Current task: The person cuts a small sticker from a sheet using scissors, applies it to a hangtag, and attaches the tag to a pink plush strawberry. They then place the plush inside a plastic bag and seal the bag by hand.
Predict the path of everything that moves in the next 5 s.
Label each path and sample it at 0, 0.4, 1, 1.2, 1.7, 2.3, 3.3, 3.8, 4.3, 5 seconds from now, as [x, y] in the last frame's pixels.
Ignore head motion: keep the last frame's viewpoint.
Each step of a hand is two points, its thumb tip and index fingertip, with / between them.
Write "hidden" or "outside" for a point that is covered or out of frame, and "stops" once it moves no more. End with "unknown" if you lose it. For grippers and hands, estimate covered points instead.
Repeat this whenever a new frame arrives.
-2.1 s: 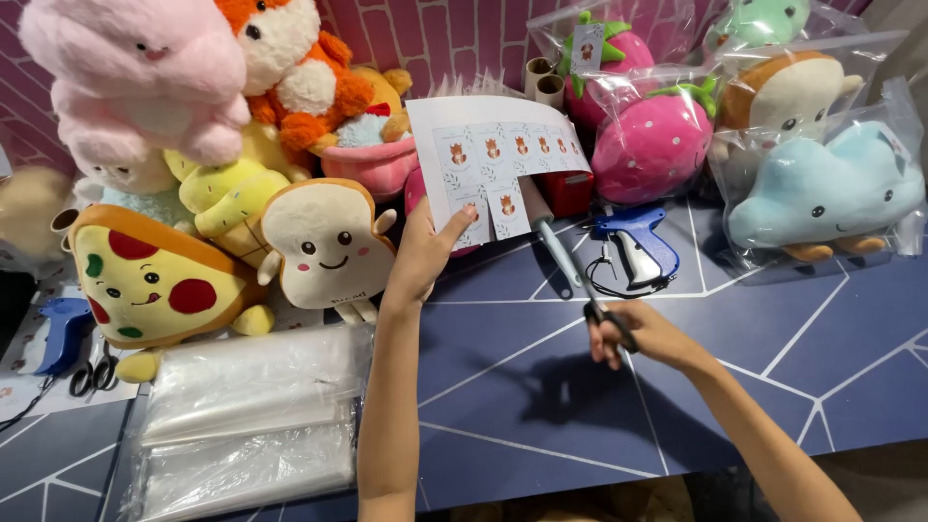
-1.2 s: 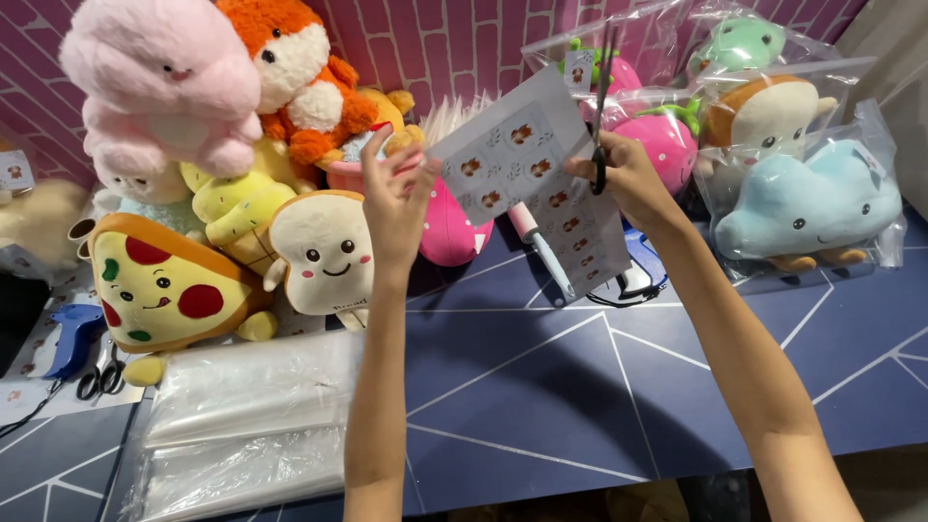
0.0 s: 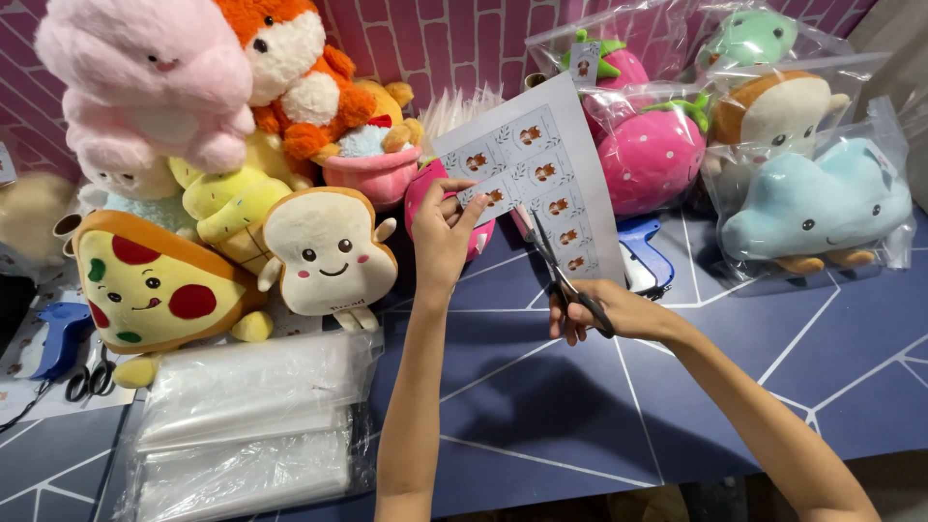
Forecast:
printed sticker sheet: [544, 174] [535, 180] [571, 204] stops
black-handled scissors: [560, 281] [549, 287] [552, 260] [554, 260] [550, 258] stops
small bear-print tag: [490, 199] [485, 203] [514, 222] stops
left hand: [481, 200]/[472, 191] [474, 203]/[467, 194] [510, 220]/[503, 211] [512, 221]/[505, 213] [507, 222]/[500, 214] stops
right hand: [562, 306]/[560, 320] [553, 313]/[552, 328] [551, 286]/[533, 295] [551, 290]/[532, 293] [547, 289]/[525, 289] [547, 289]/[524, 289] [544, 287]/[529, 292] [540, 289]/[532, 296] [539, 288]/[540, 301] [538, 289]/[545, 309]

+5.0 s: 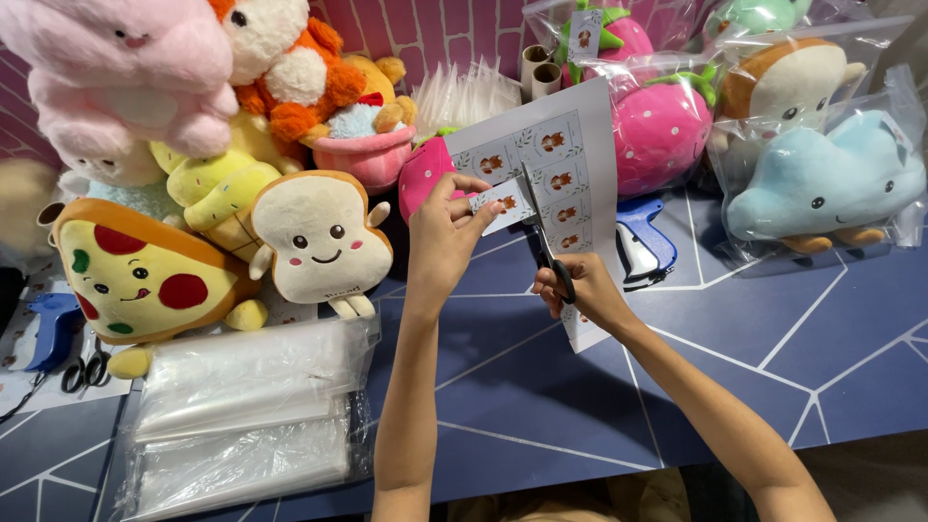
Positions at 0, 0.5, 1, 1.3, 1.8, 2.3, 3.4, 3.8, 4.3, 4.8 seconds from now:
printed sticker sheet: [563, 183] [558, 184] [559, 181] [556, 177] [534, 187] [528, 205] [541, 210] [557, 215] [644, 113] [643, 143]
black-handled scissors: [542, 238] [540, 236] [545, 235] [544, 233] [562, 302] [728, 289] [688, 294] stops
small bear-print tag: [503, 204] [503, 204] [503, 206] [485, 209] [482, 197] [479, 203] [487, 210] [489, 214] [473, 225] [485, 214]
left hand: [495, 208]/[487, 194] [495, 207]/[487, 191] [497, 207]/[487, 189] [483, 207]/[474, 185] [476, 196]/[467, 151] [472, 208]/[467, 166] [479, 210]/[472, 168] [484, 212]/[478, 168] [519, 207]/[494, 184] [482, 216]/[494, 217]
right hand: [533, 273]/[540, 293] [532, 273]/[541, 294] [534, 268]/[543, 290] [534, 264]/[543, 286] [562, 324]/[555, 330] [729, 309]/[748, 329] [601, 206]/[608, 155] [561, 175]/[565, 160] [662, 127]/[704, 83] [668, 155]/[682, 136]

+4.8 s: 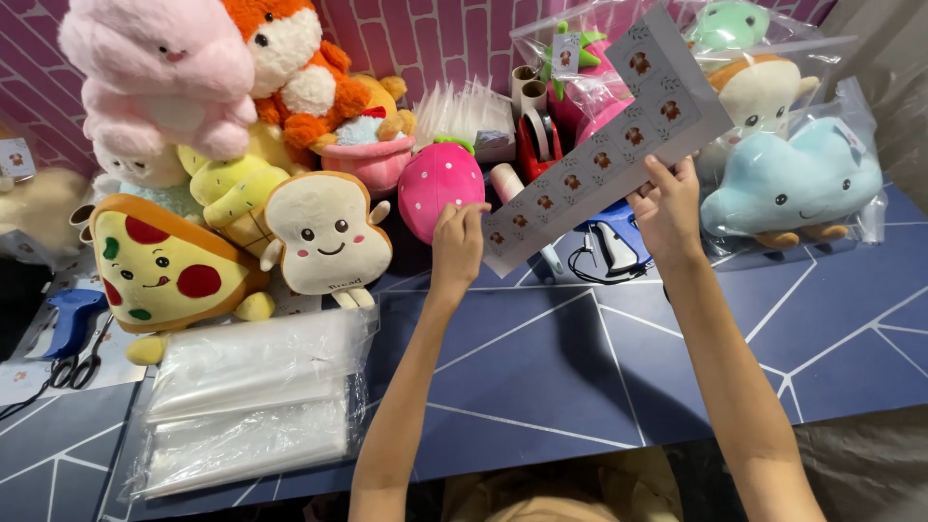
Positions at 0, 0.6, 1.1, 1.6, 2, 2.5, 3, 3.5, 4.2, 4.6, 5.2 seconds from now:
printed sticker sheet: [626, 145] [636, 148] [641, 156] [631, 175] [486, 225] [292, 282] [298, 289] [297, 291] [294, 284] stops
small bear-print tag: [483, 207] [480, 310] [476, 315] [476, 315] [476, 315] [476, 315] [476, 315] [476, 315] [476, 295] [494, 302] [521, 266]
left hand: [481, 209]/[491, 212] [477, 303]/[479, 262] [507, 250]/[478, 221] [471, 243]/[471, 231] [333, 235]/[328, 222] [147, 305]/[134, 301] [164, 314]/[150, 311] [230, 267]/[199, 259] [475, 303]/[473, 289] [487, 307]/[482, 291] [513, 261]/[518, 245]
right hand: [648, 155]/[662, 139] [668, 148]/[686, 138] [674, 151]/[689, 135] [715, 167]/[709, 150] [582, 218]/[583, 198] [386, 277]/[393, 271] [387, 286]/[391, 270] [477, 286]/[470, 275] [485, 320]/[495, 288] [537, 277]/[547, 273] [602, 243]/[641, 239]

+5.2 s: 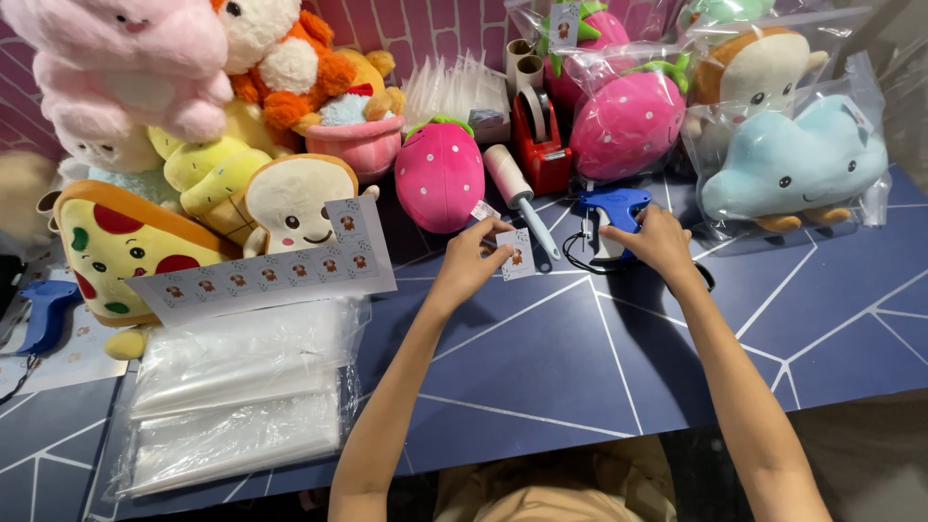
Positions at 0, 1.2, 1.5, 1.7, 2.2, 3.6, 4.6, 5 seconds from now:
small bear-print tag: [516, 254] [479, 152] [469, 142] [471, 141] [492, 142] [505, 140] stops
blue tagging gun: [616, 212] [590, 144] [572, 151] [553, 174] [549, 178] [554, 185] stops
left hand: [508, 249]/[513, 232] [479, 146]/[472, 139] [467, 135]/[463, 132] [469, 134]/[464, 136] [491, 138]/[486, 133] [508, 139]/[495, 139] [500, 129]/[498, 126] [498, 142]/[496, 137]
right hand: [598, 227]/[638, 222] [559, 169]/[586, 143] [532, 180]/[533, 162] [518, 200]/[523, 185] [513, 192]/[515, 190] [521, 197]/[522, 183] [519, 200]/[520, 196] [514, 196]/[515, 198]

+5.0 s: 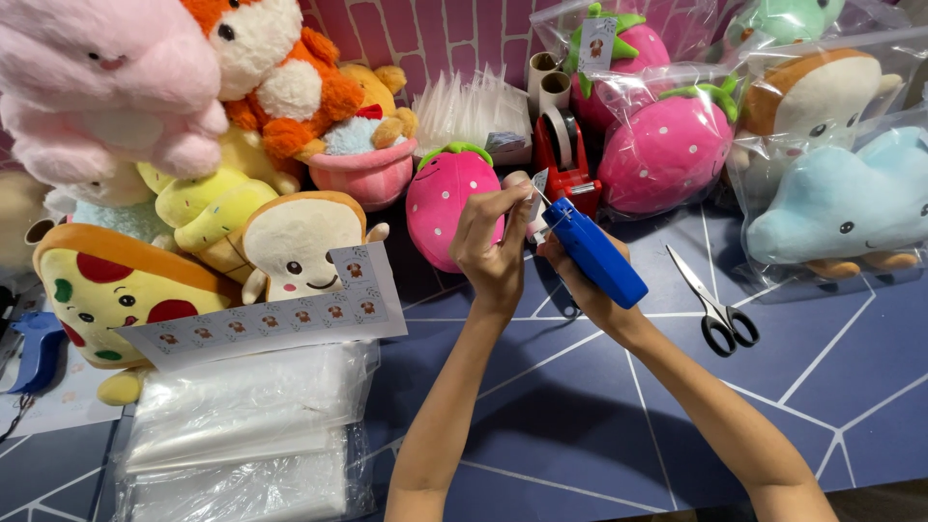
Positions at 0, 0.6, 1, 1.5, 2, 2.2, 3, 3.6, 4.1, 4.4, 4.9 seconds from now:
small bear-print tag: [536, 188] [540, 193] [551, 183] [571, 158] [555, 184] [564, 200] [584, 209] [542, 212] [536, 208] [535, 207] [529, 205]
blue tagging gun: [593, 252] [595, 237] [598, 223] [616, 177] [590, 197] [600, 214] [632, 235] [585, 250] [578, 246] [574, 246] [563, 244]
pink plush strawberry: [442, 200] [442, 200] [442, 200] [472, 208] [490, 228] [497, 237] [502, 268] [506, 272] [507, 279] stops
left hand: [531, 193]/[529, 189] [547, 193]/[543, 189] [541, 179]/[547, 178] [450, 170]/[411, 152] [454, 170]/[450, 191] [470, 165]/[437, 170] [484, 212]/[483, 162] [510, 197]/[513, 171] [523, 202]/[527, 174] [522, 200]/[526, 176] [517, 186]/[517, 172]
right hand: [545, 249]/[546, 248] [543, 240]/[541, 249] [563, 229]/[549, 232] [565, 186]/[579, 166] [550, 216]/[561, 201] [556, 237]/[565, 223] [581, 245]/[583, 239] [556, 247]/[550, 237] [557, 248]/[556, 245] [556, 249]/[554, 246] [544, 247]/[546, 243]

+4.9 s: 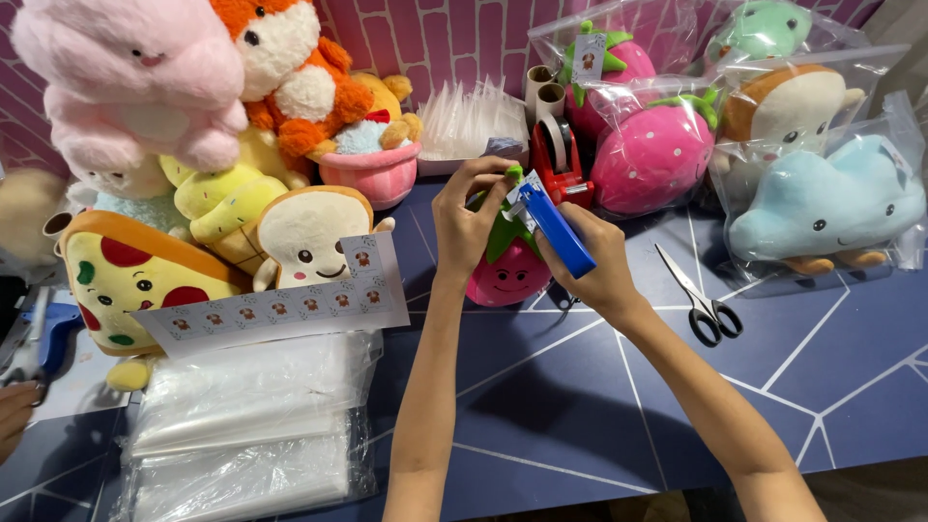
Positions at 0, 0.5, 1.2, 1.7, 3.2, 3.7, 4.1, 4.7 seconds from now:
small bear-print tag: [525, 194] [524, 189] [534, 190] [537, 192] [516, 187] [515, 189] [512, 187] [506, 187]
blue tagging gun: [555, 231] [549, 225] [538, 237] [536, 238] [524, 230] [523, 230] [519, 225] [533, 231]
pink plush strawberry: [505, 261] [503, 261] [496, 263] [497, 263] [489, 264] stops
left hand: [514, 178]/[514, 164] [511, 185]/[516, 168] [501, 194]/[506, 184] [502, 194]/[506, 186] [489, 186]/[494, 174] [481, 189]/[488, 180] [479, 184]/[483, 179] [481, 184]/[483, 168]
right hand: [538, 233]/[540, 230] [534, 223]/[539, 220] [532, 229]/[548, 215] [517, 229]/[547, 217] [510, 230]/[531, 213] [504, 231]/[530, 214] stops

